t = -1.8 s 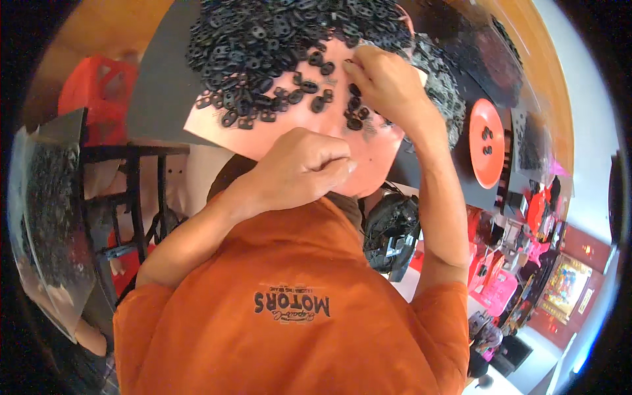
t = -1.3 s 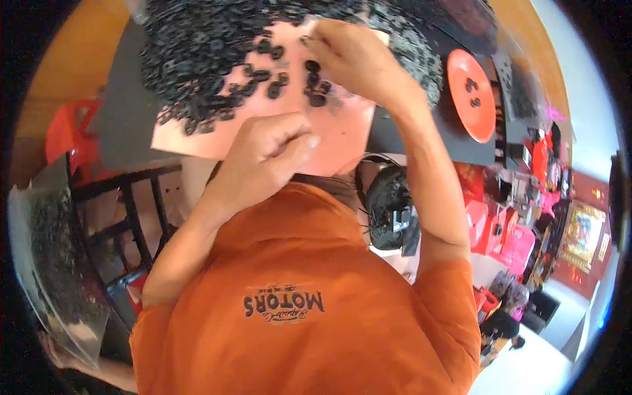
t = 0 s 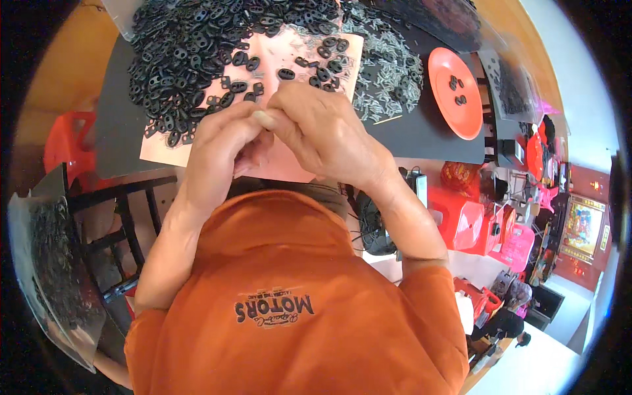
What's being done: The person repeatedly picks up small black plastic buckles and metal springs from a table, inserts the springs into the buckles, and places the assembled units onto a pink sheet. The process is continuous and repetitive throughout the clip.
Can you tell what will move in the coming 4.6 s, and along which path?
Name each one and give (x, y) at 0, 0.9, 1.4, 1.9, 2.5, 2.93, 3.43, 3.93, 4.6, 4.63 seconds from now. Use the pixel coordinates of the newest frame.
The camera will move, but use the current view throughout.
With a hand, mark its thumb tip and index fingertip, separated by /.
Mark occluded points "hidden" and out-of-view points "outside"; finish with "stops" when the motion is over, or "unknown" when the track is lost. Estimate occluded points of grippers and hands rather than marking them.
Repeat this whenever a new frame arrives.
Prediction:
black plastic buckle insert: hidden (265, 129) (263, 127) (256, 112) (266, 117) (271, 127) (283, 134) (295, 144) (285, 146) (285, 147)
small metal spring: hidden hidden hidden (268, 93) (267, 107) (273, 116) (286, 125) (293, 135) hidden hidden
left hand: (254, 118)/(269, 131) (258, 127)/(247, 152) (254, 126)/(249, 149) (250, 111)/(263, 120) (262, 122)/(270, 131) (268, 130)/(270, 148) (279, 135)/(285, 152) (287, 148)/(294, 160) (276, 146)/(277, 159) (276, 148)/(277, 161)
right hand: (265, 122)/(273, 116) (282, 48)/(293, 46) (292, 43)/(295, 41) (271, 89)/(280, 95) (271, 102)/(279, 109) (280, 115)/(287, 120) (293, 122)/(297, 127) (297, 132)/(304, 132) (296, 140)/(298, 133) (297, 140)/(298, 133)

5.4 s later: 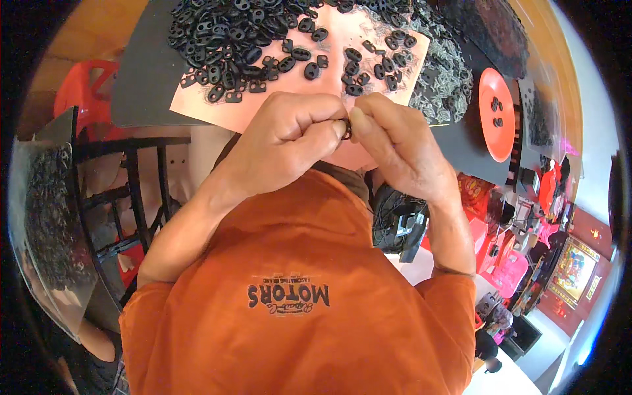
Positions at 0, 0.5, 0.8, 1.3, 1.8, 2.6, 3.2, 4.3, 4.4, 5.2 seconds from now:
black plastic buckle insert: (346, 129) (344, 115) (345, 116) (344, 111) (340, 110) (336, 96) (324, 95) (314, 90) (314, 90) (334, 106)
black oval buckle shell: (353, 54) (353, 54) (353, 54) (351, 37) (349, 38) (364, 80) (334, 102) (335, 96) (339, 97) (353, 93)
small metal spring: hidden (354, 111) (353, 113) (352, 108) (348, 106) (344, 89) hidden (322, 80) (324, 81) hidden
left hand: (338, 128)/(329, 141) (335, 113)/(325, 131) (333, 115)/(328, 132) (333, 110)/(320, 127) (331, 107)/(319, 128) (327, 90)/(333, 108) (311, 89)/(322, 106) (296, 84)/(311, 103) (300, 84)/(313, 105) (330, 101)/(334, 116)
right hand: (359, 124)/(362, 122) (357, 35)/(365, 34) (371, 38)/(378, 32) (366, 41)/(372, 37) (357, 40)/(367, 35) (371, 65)/(365, 89) (337, 94)/(334, 97) (337, 110)/(325, 79) (344, 104)/(326, 82) (361, 86)/(337, 64)

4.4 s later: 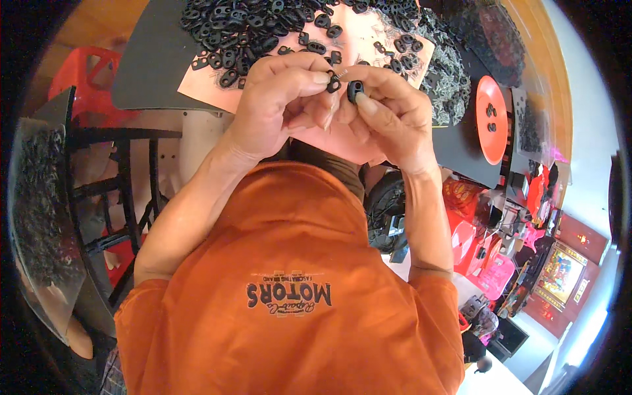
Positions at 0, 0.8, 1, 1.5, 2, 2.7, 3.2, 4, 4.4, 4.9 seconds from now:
black plastic buckle insert: (333, 82) (350, 99) (350, 98) (353, 98) (353, 93) (359, 92) (358, 105) (358, 115) stops
black oval buckle shell: (355, 91) (370, 87) (368, 88) (364, 89) (360, 88) (361, 80) (355, 95) (359, 103) (360, 111) (364, 110)
left hand: (319, 74)/(330, 96) (347, 94)/(348, 109) (348, 95)/(352, 108) (347, 96)/(349, 116) (350, 95)/(344, 114) (348, 89)/(353, 105) (350, 81)/(357, 103) (354, 97)/(354, 112) (355, 102)/(354, 118) (354, 100)/(342, 125)
right hand: (359, 98)/(342, 76) (377, 82)/(354, 59) (375, 83)/(355, 63) (371, 84)/(354, 64) (369, 82)/(352, 62) (352, 110)/(365, 70) (357, 119)/(358, 84) (357, 118)/(372, 130) (361, 130)/(371, 118) (368, 130)/(365, 98)

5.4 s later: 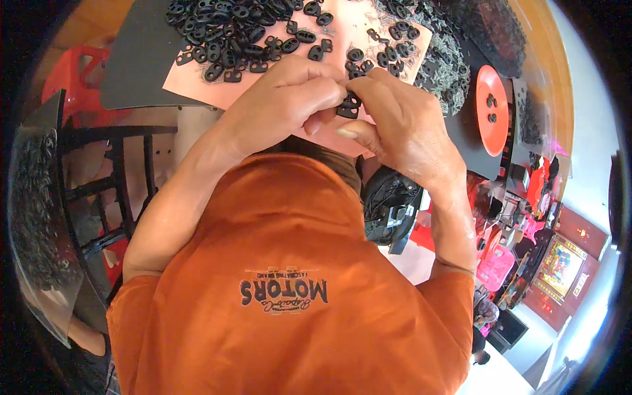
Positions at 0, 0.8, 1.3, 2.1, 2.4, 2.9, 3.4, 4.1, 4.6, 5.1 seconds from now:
black oval buckle shell: (351, 102) (344, 100) (344, 105) (344, 103) (472, 96) (488, 83) stops
left hand: (341, 91)/(331, 113) (335, 91)/(315, 112) (345, 94)/(344, 106) (357, 116)/(348, 111) (356, 120)/(326, 125) (359, 115)/(338, 120) (361, 112)/(334, 116) (357, 117)/(333, 121) (356, 118)/(330, 123) (353, 102)/(339, 116)
right hand: (340, 124)/(353, 87) (332, 113)/(350, 97) (360, 94)/(351, 99) (361, 95)/(349, 113) (484, 94)/(466, 102) (544, 187)/(543, 182) (451, 263)/(452, 253) (418, 55)/(416, 45) (383, 40)/(387, 34) (376, 40)/(383, 35)

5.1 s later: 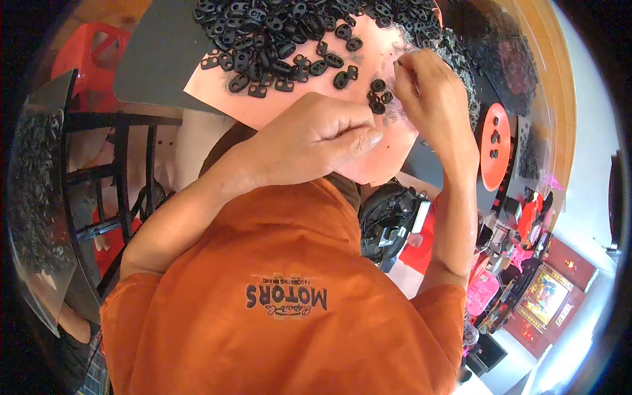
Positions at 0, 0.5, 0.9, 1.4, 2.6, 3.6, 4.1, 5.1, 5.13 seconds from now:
black plastic buckle insert: (397, 63) (384, 91) (370, 121) hidden (363, 122) (365, 120) (368, 117) (375, 117) (375, 116)
small metal spring: hidden hidden hidden hidden hidden (378, 58) (402, 46) hidden hidden
left hand: (372, 135)/(355, 145) (359, 97)/(363, 114) (365, 108)/(364, 135) (358, 132)/(376, 138) (352, 126)/(345, 140) (361, 118)/(356, 136) (364, 113)/(358, 132) (371, 116)/(373, 128) (372, 115)/(375, 127)
right hand: (400, 73)/(407, 69) (368, 122)/(370, 101) (355, 129)/(370, 105) (360, 120)/(369, 125) (389, 109)/(388, 117) (387, 62)/(388, 68) (408, 51)/(402, 82) (379, 87)/(380, 118) (381, 87)/(381, 118)

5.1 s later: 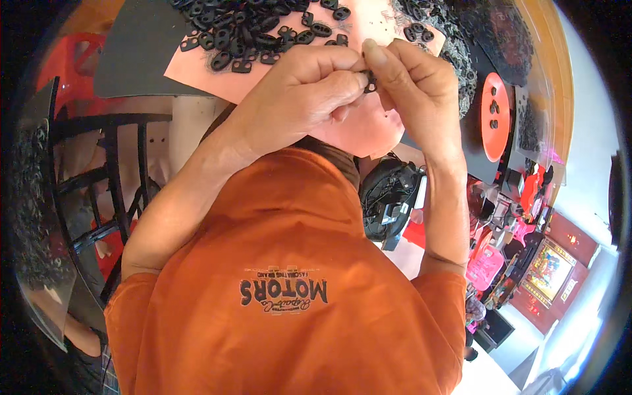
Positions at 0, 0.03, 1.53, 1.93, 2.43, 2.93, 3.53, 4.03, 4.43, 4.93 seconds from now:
black plastic buckle insert: (369, 82) (369, 81) (365, 83) (367, 79) (365, 83) (364, 92) (357, 94) stops
left hand: (365, 81)/(369, 94) (366, 80)/(370, 93) (361, 82)/(375, 85) (361, 79)/(373, 85) (363, 80)/(368, 93) (357, 86)/(351, 109) (352, 88)/(345, 113) (350, 96)/(336, 116) stops
right hand: (371, 50)/(375, 84) (373, 50)/(376, 84) (366, 60)/(367, 77) (377, 62)/(370, 80) (378, 62)/(377, 95) (369, 80)/(374, 86) (383, 67)/(388, 56) (371, 18)/(373, 11) (379, 26)/(377, 23) (394, 9)/outside

